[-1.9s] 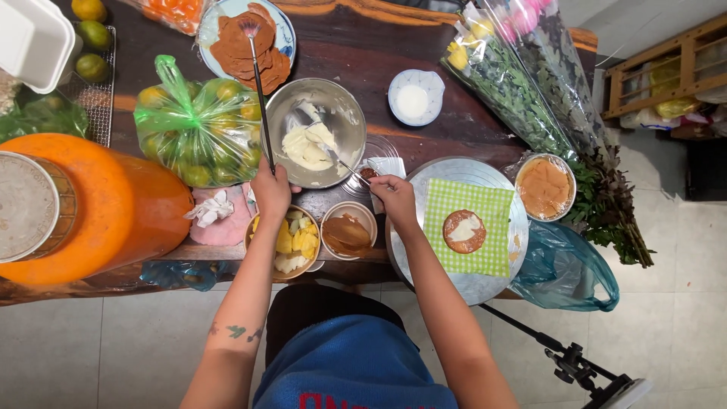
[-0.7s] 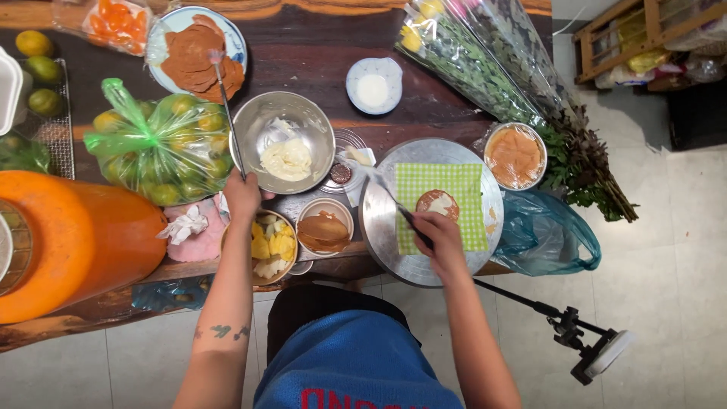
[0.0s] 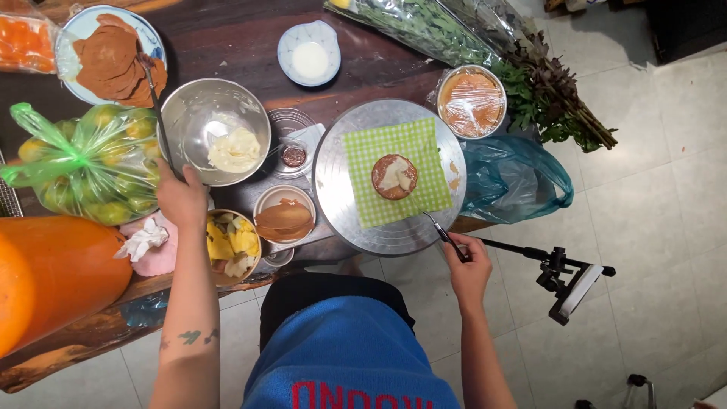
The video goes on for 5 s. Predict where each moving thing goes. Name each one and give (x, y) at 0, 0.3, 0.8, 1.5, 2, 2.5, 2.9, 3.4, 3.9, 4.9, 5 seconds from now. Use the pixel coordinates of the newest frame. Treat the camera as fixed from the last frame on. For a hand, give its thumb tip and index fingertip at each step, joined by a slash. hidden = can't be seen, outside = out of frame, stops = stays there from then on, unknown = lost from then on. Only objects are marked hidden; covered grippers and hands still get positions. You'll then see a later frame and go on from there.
offset spatula with black handle: (435, 225) (423, 212) (421, 208) (431, 207) (412, 216) (399, 207) (406, 205) (404, 204) (422, 201) stops
steel mixing bowl of cream: (216, 132) (209, 131) (220, 149) stops
long black-handled fan brush: (157, 116) (177, 119) (188, 159) stops
left hand: (190, 168)/(158, 163) (193, 174)/(172, 157) (259, 192)/(234, 168) (337, 222)/(300, 201) (338, 223)/(300, 202) (529, 382)/(551, 350) (526, 312)/(541, 276) (527, 320)/(544, 277) (373, 276)/(364, 276) (332, 232)/(310, 216) (331, 230)/(309, 212)
right hand: (446, 245)/(451, 235) (436, 234)/(441, 225) (436, 233)/(441, 222) (441, 229)/(443, 216) (429, 239)/(431, 227) (415, 235)/(419, 223) (419, 232)/(425, 220) (418, 232)/(423, 219) (441, 220)/(442, 206) (450, 212)/(445, 201) (448, 216)/(443, 206)

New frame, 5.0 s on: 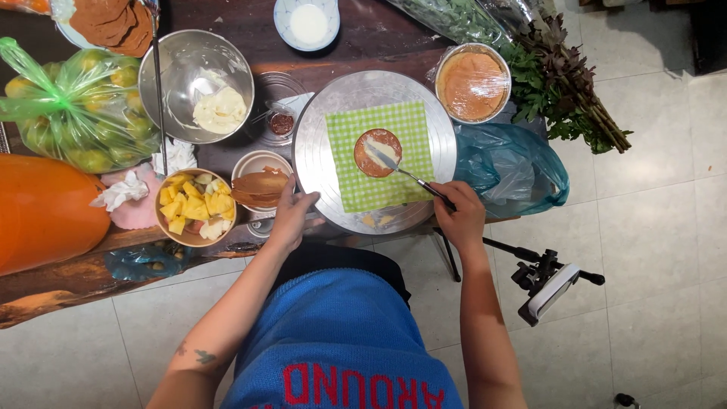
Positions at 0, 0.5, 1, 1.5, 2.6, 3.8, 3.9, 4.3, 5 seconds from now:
offset spatula with black handle: (412, 177) (412, 188) (417, 176) (412, 177) (419, 177) (409, 181) (409, 183) (413, 195) (416, 186)
left hand: (315, 195)/(296, 174) (314, 194)/(293, 175) (318, 198)/(292, 175) (381, 189)/(352, 133) (381, 186)/(351, 137) (377, 185)/(344, 130) (377, 187)/(345, 129) (371, 190)/(350, 121) (370, 186)/(353, 120)
right hand: (438, 196)/(434, 184) (438, 206)/(433, 195) (442, 197)/(439, 185) (439, 198)/(437, 187) (441, 198)/(441, 185) (435, 200)/(433, 187) (436, 201)/(434, 188) (441, 209)/(437, 198) (443, 203)/(440, 193)

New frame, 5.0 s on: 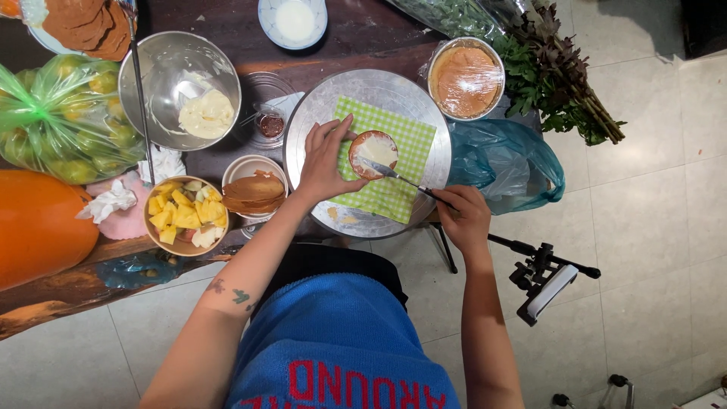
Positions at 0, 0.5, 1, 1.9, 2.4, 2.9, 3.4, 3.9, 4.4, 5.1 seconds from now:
offset spatula with black handle: (412, 184) (417, 168) (417, 174) (413, 173) (423, 166) (425, 173) (433, 174) (437, 175) (430, 182) (401, 185)
left hand: (365, 183)/(348, 115) (364, 182)/(347, 116) (364, 182)/(347, 116) (362, 180)/(344, 110) (357, 179)/(351, 108) (361, 184)/(355, 134) (347, 177)/(385, 127) (343, 171)/(394, 136) (342, 174)/(378, 123) (348, 160)/(346, 115)
right hand: (440, 201)/(436, 191) (441, 187)/(437, 176) (439, 195)/(439, 183) (439, 192)/(435, 181) (444, 188)/(444, 176) (445, 195)/(446, 183) (451, 198)/(453, 186) (454, 203)/(459, 190) (449, 205)/(452, 192) (423, 204)/(422, 191)

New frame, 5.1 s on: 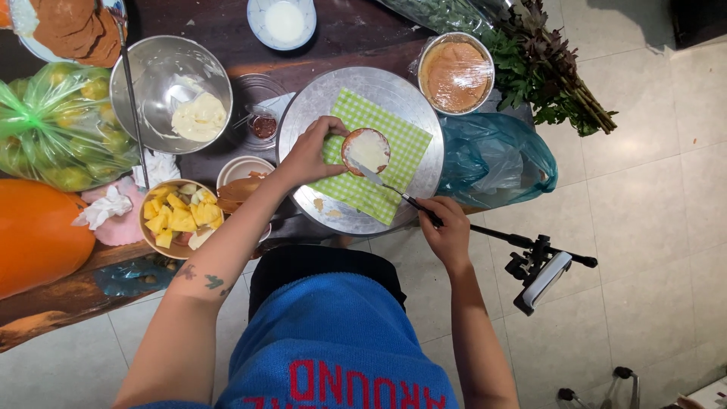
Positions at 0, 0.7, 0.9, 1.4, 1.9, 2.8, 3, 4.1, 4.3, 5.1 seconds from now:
offset spatula with black handle: (400, 193) (422, 193) (406, 199) (417, 187) (417, 173) (412, 173) (405, 176) (389, 196) (397, 199) (416, 191)
left hand: (345, 171)/(341, 127) (345, 172)/(341, 127) (345, 172)/(341, 127) (345, 172)/(340, 127) (345, 173)/(341, 129) (344, 172)/(340, 128) (344, 172)/(340, 128) (343, 169)/(338, 126) (334, 165)/(337, 125) (335, 169)/(328, 137)
right hand: (423, 211)/(421, 199) (441, 217)/(442, 205) (429, 219)/(430, 206) (437, 208)/(437, 197) (437, 196)/(438, 187) (433, 195)/(433, 183) (426, 198)/(428, 187) (411, 216)/(411, 204) (419, 220)/(419, 207) (436, 220)/(439, 208)

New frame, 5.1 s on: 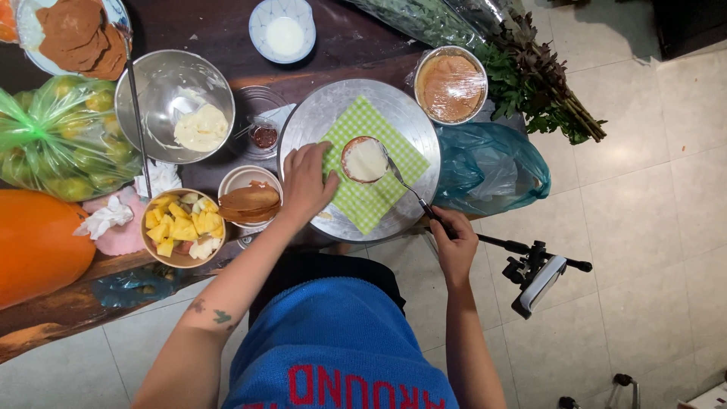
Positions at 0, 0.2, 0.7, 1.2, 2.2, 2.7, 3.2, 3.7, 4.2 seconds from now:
offset spatula with black handle: (413, 193) (414, 193) (420, 195) (420, 195) (406, 176) (415, 167) (404, 184) (419, 165) (306, 145)
small round cake layer with cream: (365, 159) (365, 159) (363, 158) (364, 158) (365, 160) (363, 162) (360, 165) (358, 165) (371, 184)
round metal cake turntable: (359, 160) (359, 160) (357, 158) (357, 158) (359, 160) (358, 161) (356, 164) (353, 165) (367, 174)
left hand: (334, 173)/(326, 142) (349, 169)/(340, 131) (370, 185)/(358, 132) (369, 184)/(358, 136) (363, 187)/(344, 149) (362, 188)/(344, 151) (353, 190)/(344, 148) (352, 192)/(343, 148) (301, 198)/(286, 184)
right hand: (434, 222)/(437, 209) (434, 222)/(436, 210) (437, 223)/(440, 210) (437, 221)/(440, 207) (428, 195)/(426, 183) (434, 188)/(433, 177) (430, 203)/(427, 192) (437, 189)/(435, 178) (333, 142)/(331, 134)

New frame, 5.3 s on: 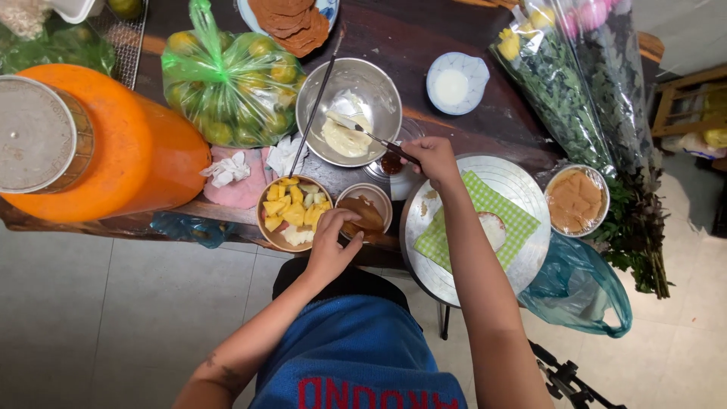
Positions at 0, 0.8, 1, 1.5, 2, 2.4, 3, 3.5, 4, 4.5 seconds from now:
offset spatula with black handle: (381, 142) (485, 251) (487, 249) (490, 248) (472, 248) (487, 247) (472, 247) (465, 257) (484, 252) (488, 250)
small round cake layer with cream: (486, 232) (475, 220) (474, 217) (472, 214) (470, 213) (465, 212) stops
left hand: (360, 235)/(357, 219) (438, 238)/(434, 213) (438, 237)/(434, 212) (437, 233)/(433, 210) (434, 229)/(429, 209) (431, 227)/(427, 210) (431, 226)/(429, 209) (420, 220)/(421, 208) stops
right hand: (405, 145)/(402, 151) (495, 279)/(504, 275) (494, 274)/(503, 271) (495, 272)/(504, 270) (481, 270)/(488, 267) (491, 270)/(499, 267) (479, 269)/(487, 266) (475, 280)/(483, 276) (490, 276)/(498, 273) (495, 276)/(502, 274)

